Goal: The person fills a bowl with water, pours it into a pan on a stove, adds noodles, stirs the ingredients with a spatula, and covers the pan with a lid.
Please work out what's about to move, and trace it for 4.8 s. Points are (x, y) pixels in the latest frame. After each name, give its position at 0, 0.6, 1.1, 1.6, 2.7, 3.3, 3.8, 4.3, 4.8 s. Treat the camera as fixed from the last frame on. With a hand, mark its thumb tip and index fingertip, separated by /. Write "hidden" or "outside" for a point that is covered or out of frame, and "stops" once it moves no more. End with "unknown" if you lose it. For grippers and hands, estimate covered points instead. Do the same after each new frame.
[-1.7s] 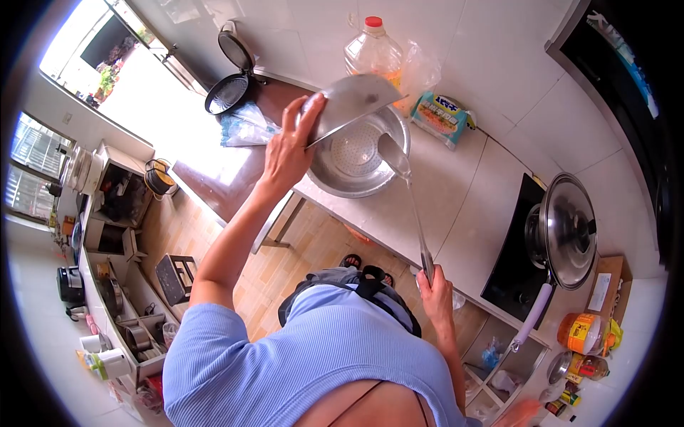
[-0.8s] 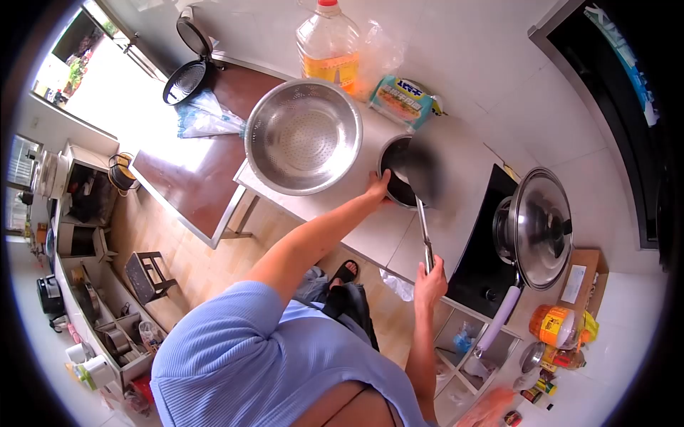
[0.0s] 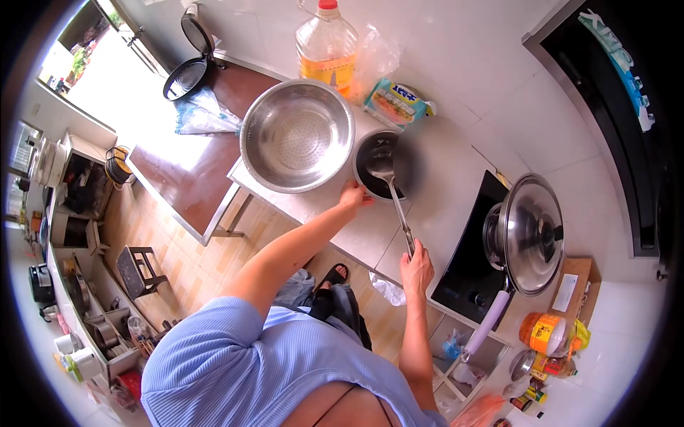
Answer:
left hand: (365, 186)/(363, 185) (368, 189)/(366, 187) (353, 214)/(350, 211) (240, 149)/(239, 149) (255, 172)/(254, 151) (273, 281)/(276, 276) (292, 305)/(302, 289) (376, 372)/(387, 362) (497, 399)/(497, 387)
right hand: (406, 255)/(417, 240) (413, 233)/(398, 237) (423, 251)/(409, 248) (319, 248)/(319, 245) (280, 284)/(290, 271) (305, 410)/(312, 409) (235, 403)/(231, 404) outside outside

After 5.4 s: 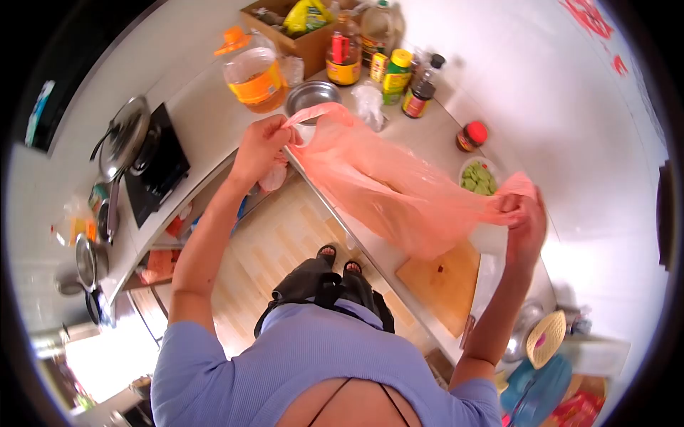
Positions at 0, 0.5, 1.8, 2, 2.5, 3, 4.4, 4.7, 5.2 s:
pink plastic bag of dried noodles: (395, 192) (272, 268) (221, 292) (226, 298) (221, 270) (235, 305) (304, 157) stops
left hand: (289, 132)/(291, 135) (226, 343)/(242, 289) (157, 308)/(172, 302) (152, 309)/(165, 303) (168, 311)/(164, 313) (178, 312)/(179, 309) (272, 331)/(268, 327) (243, 349)/(246, 355) (108, 251)/(118, 248)
right hand: (526, 196)/(517, 193) (220, 362)/(181, 290) (126, 307)/(131, 295) (170, 313)/(182, 306) (176, 310)/(175, 306) (183, 300)/(181, 297) (286, 260)/(280, 249) (289, 257)/(288, 251) (220, 221)/(220, 218)

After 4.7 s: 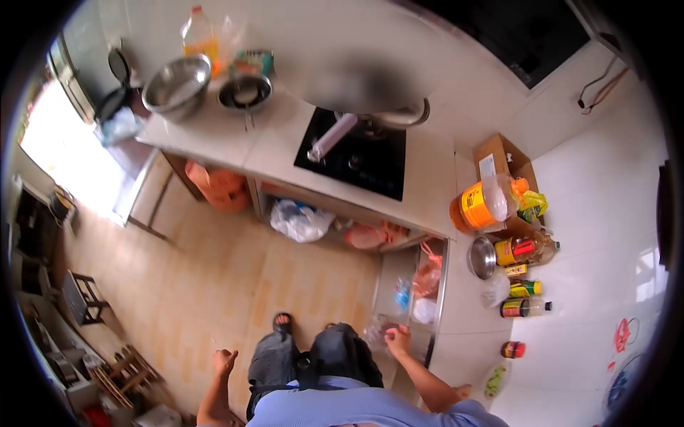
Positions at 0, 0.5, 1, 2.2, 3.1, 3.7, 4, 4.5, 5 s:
metal spatula: (247, 109) (247, 109) (290, 55) (441, 87) (424, 85) (414, 88) (406, 74) (397, 71) (411, 101)
steel pan lid with black handle: (385, 107) (385, 107) (385, 107) (217, 34) (179, 100) (174, 99) (166, 107) (163, 117) (186, 96)
left hand: (236, 351)/(230, 356) (239, 128)/(243, 139) (308, 80)/(310, 85) (208, 56)/(211, 56) (181, 125)/(182, 126) (179, 124)/(180, 125) (172, 132)/(174, 132) (165, 145)/(172, 136) (180, 122)/(190, 117)
right hand: (384, 337)/(386, 332) (390, 275)/(390, 271) (384, 128)/(372, 121) (464, 101)/(465, 97) (471, 87)/(459, 78) (454, 99)/(447, 87) (444, 81)/(440, 71) (429, 83)/(424, 73) (454, 122)/(445, 109)

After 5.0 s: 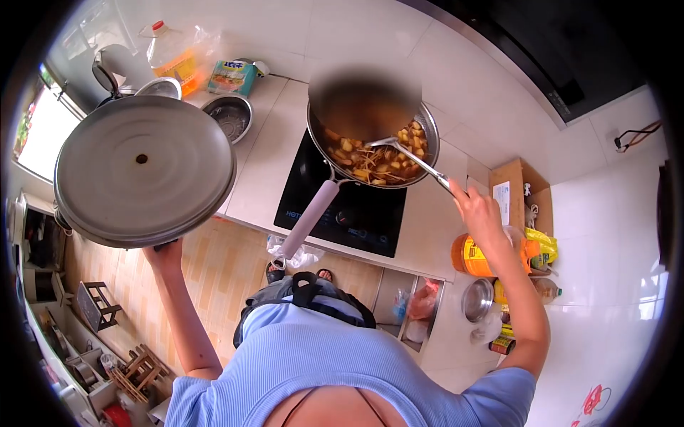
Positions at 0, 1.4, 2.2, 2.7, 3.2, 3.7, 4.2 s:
metal spatula: (414, 158) (423, 139) (418, 131) (434, 118) (401, 130) (407, 128) (389, 112)
steel pan lid with black handle: (144, 168) (132, 185) (127, 192) (123, 199) (128, 190) (128, 182) (131, 179)
left hand: (139, 223)/(149, 206) (134, 233)/(139, 229) (127, 244)/(134, 229) (127, 253)/(132, 242) (130, 250)/(135, 229) (129, 242)/(136, 221) (131, 235)/(140, 215)
right hand: (464, 199)/(456, 182) (476, 167)/(472, 150) (473, 163)/(465, 145) (488, 150)/(480, 131) (437, 165)/(436, 147) (441, 166)/(444, 150) (427, 151)/(423, 133)

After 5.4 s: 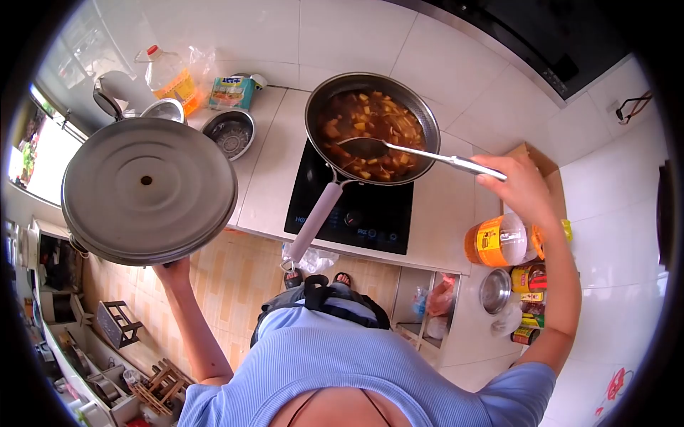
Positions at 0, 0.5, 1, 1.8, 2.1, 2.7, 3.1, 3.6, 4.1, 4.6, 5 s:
metal spatula: (421, 153) (441, 144) (434, 133) (440, 139) (439, 153) (430, 105) (408, 109) (399, 124) (417, 125) (424, 126) (435, 138)
steel pan lid with black handle: (149, 188) (146, 191) (145, 190) (143, 191) (143, 193) (143, 193) (139, 200) (137, 204) (143, 187) stops
left hand: (147, 241)/(156, 222) (145, 243)/(154, 225) (144, 245)/(153, 225) (142, 245)/(153, 226) (142, 245)/(152, 225) (141, 249)/(151, 227) (139, 254)/(149, 230) (137, 259)/(146, 236) (141, 246)/(149, 225) (142, 241)/(154, 218) (145, 237)/(154, 217)
right hand: (487, 178)/(480, 162) (498, 168)/(491, 150) (482, 161)/(478, 144) (505, 163)/(497, 146) (499, 165)/(492, 149) (480, 128)/(475, 114) (451, 129)/(445, 117) (454, 148)/(443, 132) (467, 154)/(461, 135) (474, 153)/(468, 137) (490, 161)/(481, 143)

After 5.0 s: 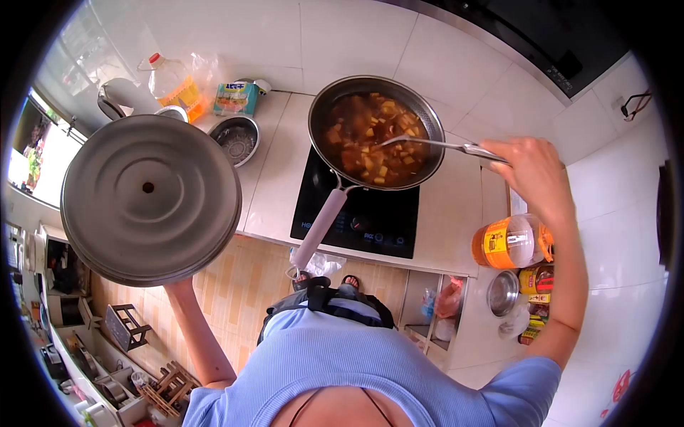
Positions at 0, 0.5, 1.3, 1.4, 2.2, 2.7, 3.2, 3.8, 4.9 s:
metal spatula: (438, 143) (447, 155) (427, 121) (428, 124) (409, 110) (447, 147) (434, 180) (473, 175) (507, 224)
steel pan lid with black handle: (150, 196) (151, 192) (150, 194) (147, 197) (321, 28) (279, 57) (374, 67) (377, 83) (394, 129)
left hand: (152, 245)/(160, 225) (150, 243)/(160, 222) (147, 244)/(154, 224) (143, 246)/(150, 225) (254, 49)/(256, 29) (214, 86)/(216, 63) (321, 53)/(321, 36) (339, 63)/(339, 47) (388, 117)/(388, 102)
right hand: (494, 165)/(485, 146) (508, 164)/(498, 150) (469, 148)/(466, 130) (475, 154)/(473, 135) (443, 157)/(439, 134) (485, 200)/(484, 176) (444, 245)/(445, 246) (479, 244)/(488, 236) (494, 281)/(488, 283)

